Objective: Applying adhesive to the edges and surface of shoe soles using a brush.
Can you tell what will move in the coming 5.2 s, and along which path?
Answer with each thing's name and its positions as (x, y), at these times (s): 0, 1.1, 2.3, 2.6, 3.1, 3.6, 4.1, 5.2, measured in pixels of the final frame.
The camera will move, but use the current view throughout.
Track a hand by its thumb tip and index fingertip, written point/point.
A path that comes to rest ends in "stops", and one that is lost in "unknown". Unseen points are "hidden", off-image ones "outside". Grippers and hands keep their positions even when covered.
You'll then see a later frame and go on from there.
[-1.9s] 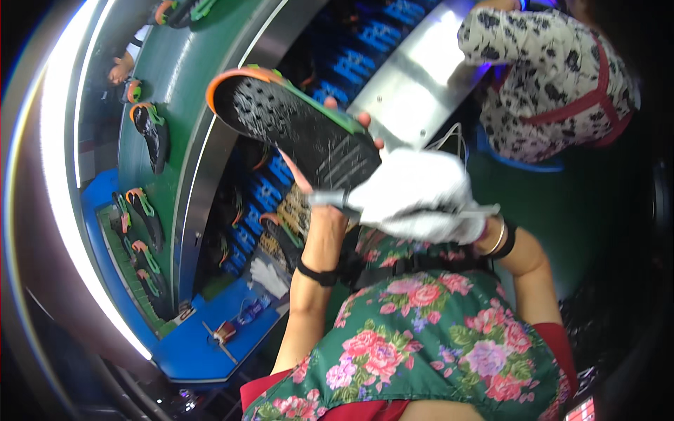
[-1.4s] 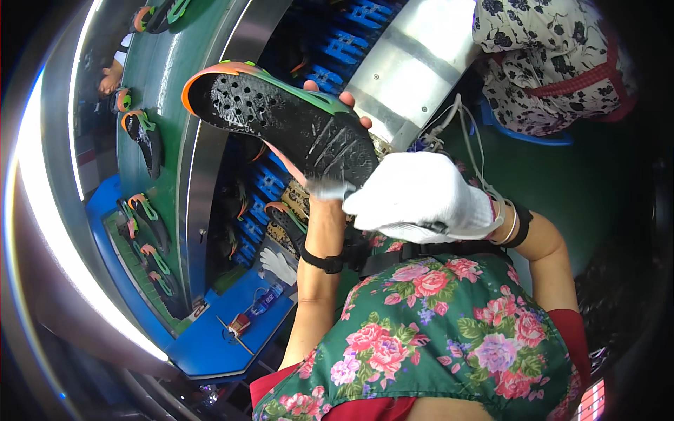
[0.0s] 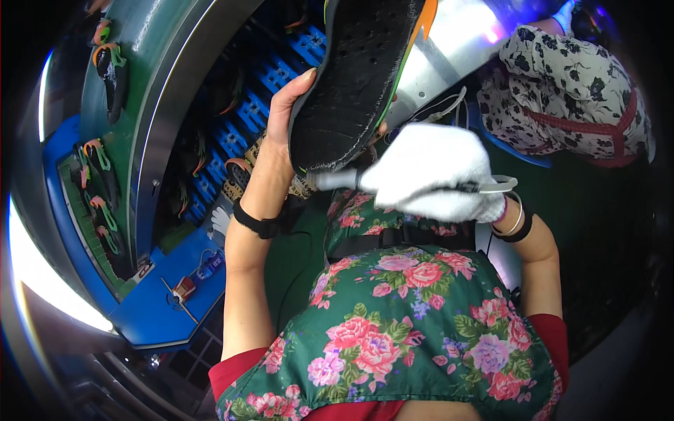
black shoe sole with orange and green trim: (353, 79) (317, 92) hidden hidden hidden hidden hidden hidden
black shoe sole with orange and green trim: hidden outside outside outside outside outside outside (174, 37)
adhesive brush with feed tube: (341, 180) (432, 124) (464, 147) (460, 138) (473, 117) (474, 105) (466, 111) (381, 134)
left hand: (296, 66)/(376, 72) (266, 97)/(331, 87) unknown
right hand: (392, 200)/(380, 196) (491, 137)/(492, 115) (482, 171)/(492, 164) (481, 160)/(489, 154) (496, 142)/(505, 134) (501, 133)/(513, 120) (493, 137)/(503, 124) (426, 147)/(428, 133)

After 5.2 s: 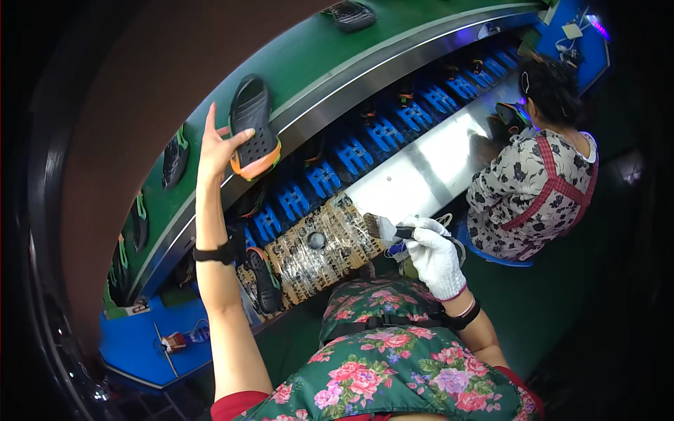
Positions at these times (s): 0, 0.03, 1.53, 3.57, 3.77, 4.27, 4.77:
black shoe sole with orange and green trim: (253, 126) (251, 126) (331, 228) (325, 207) (325, 199) (316, 192) (319, 187)
adhesive brush with feed tube: (386, 228) (385, 230) (305, 228) (327, 234) (326, 241) (336, 226) (340, 231)
left hand: (251, 133)/(213, 107) (249, 134)/(212, 109) (289, 244)/(329, 223) (269, 215)/(343, 214) (272, 216)/(343, 205) (265, 209)/(323, 182) (266, 202)/(326, 183)
right hand: (419, 236)/(420, 224) (418, 235)/(419, 225) (334, 261)/(322, 245) (351, 266)/(342, 256) (345, 277)/(335, 263) (359, 260)/(353, 247) (360, 263)/(353, 250)

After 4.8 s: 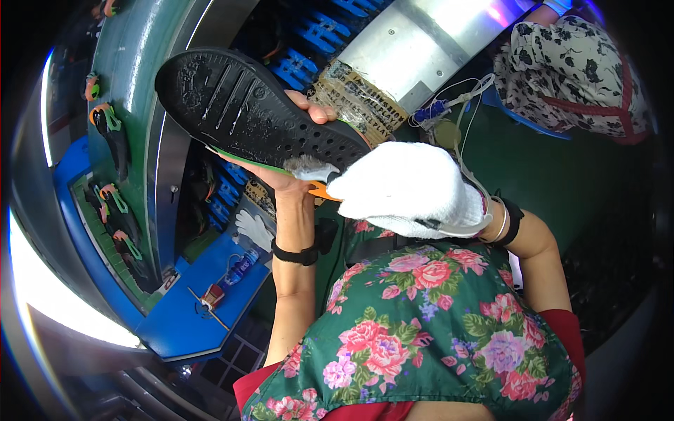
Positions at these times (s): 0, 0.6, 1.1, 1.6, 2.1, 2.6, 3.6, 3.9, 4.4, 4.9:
black shoe sole with orange and green trim: (258, 121) (259, 134) (282, 143) (283, 141) (277, 136) (289, 122) (293, 110) (326, 107) (375, 112) (388, 120)
adhesive brush with feed tube: (320, 173) (334, 182) (355, 204) (367, 197) (360, 203) (342, 212) (376, 176) (376, 173) (382, 220) (382, 210)
left hand: (213, 153)/(287, 90) (208, 177)/(284, 110) (248, 162)/(315, 124) (256, 168)/(322, 124) (256, 169)/(321, 124) (219, 160)/(317, 95) (239, 140)/(324, 98) (241, 115)/(352, 82) (285, 81)/(397, 87) (332, 65)/(393, 82)
right hand: (363, 213)/(345, 203) (383, 215)/(370, 213) (396, 231)/(387, 228) (406, 219)/(401, 209) (405, 225)/(395, 222) (390, 249)/(376, 253) (409, 219)/(402, 212) (413, 221)/(403, 216) (432, 237)/(418, 235) (424, 216)/(421, 216)

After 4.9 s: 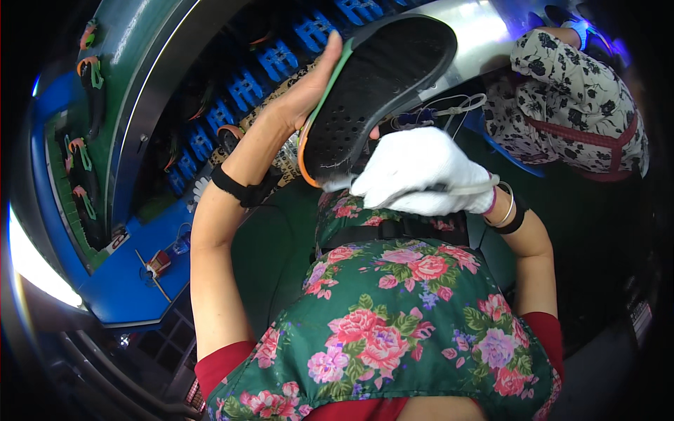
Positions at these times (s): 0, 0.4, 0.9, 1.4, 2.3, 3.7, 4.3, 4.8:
black shoe sole with orange and green trim: (366, 97) (365, 88) (357, 71) (358, 61) (364, 65) (345, 11) outside outside
adhesive brush with feed tube: (341, 183) (383, 68) (393, 69) outside (396, 79) (399, 110) (414, 90) (413, 98)
left hand: (322, 30)/(380, 62) (336, 77)/(370, 72) (299, 81)/(356, 63) (312, 75)/(395, 49) (328, 88)/(392, 70) (315, 13)/outside outside outside
right hand: (387, 198)/(383, 196) (420, 99)/(413, 85) (430, 117)/(428, 101) (441, 90)/(427, 56) (413, 154)/(407, 129) (443, 170)/(443, 154) (450, 157)/(450, 141) (455, 138)/(460, 129)

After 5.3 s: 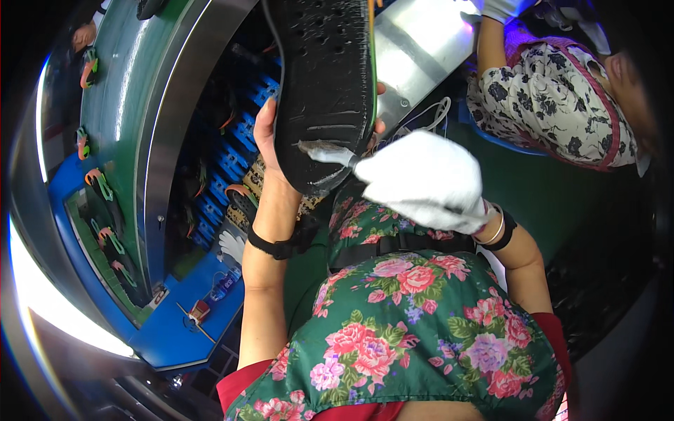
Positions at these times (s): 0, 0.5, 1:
black shoe sole with orange and green trim: (324, 79) (355, 95) (346, 94)
adhesive brush with feed tube: (335, 156) (333, 204) (337, 208)
left hand: (250, 93)/(350, 65) (282, 97)/(341, 89) (290, 101)/(366, 96)
right hand: (383, 199)/(371, 192) (378, 234)/(362, 229) (380, 210)/(379, 203)

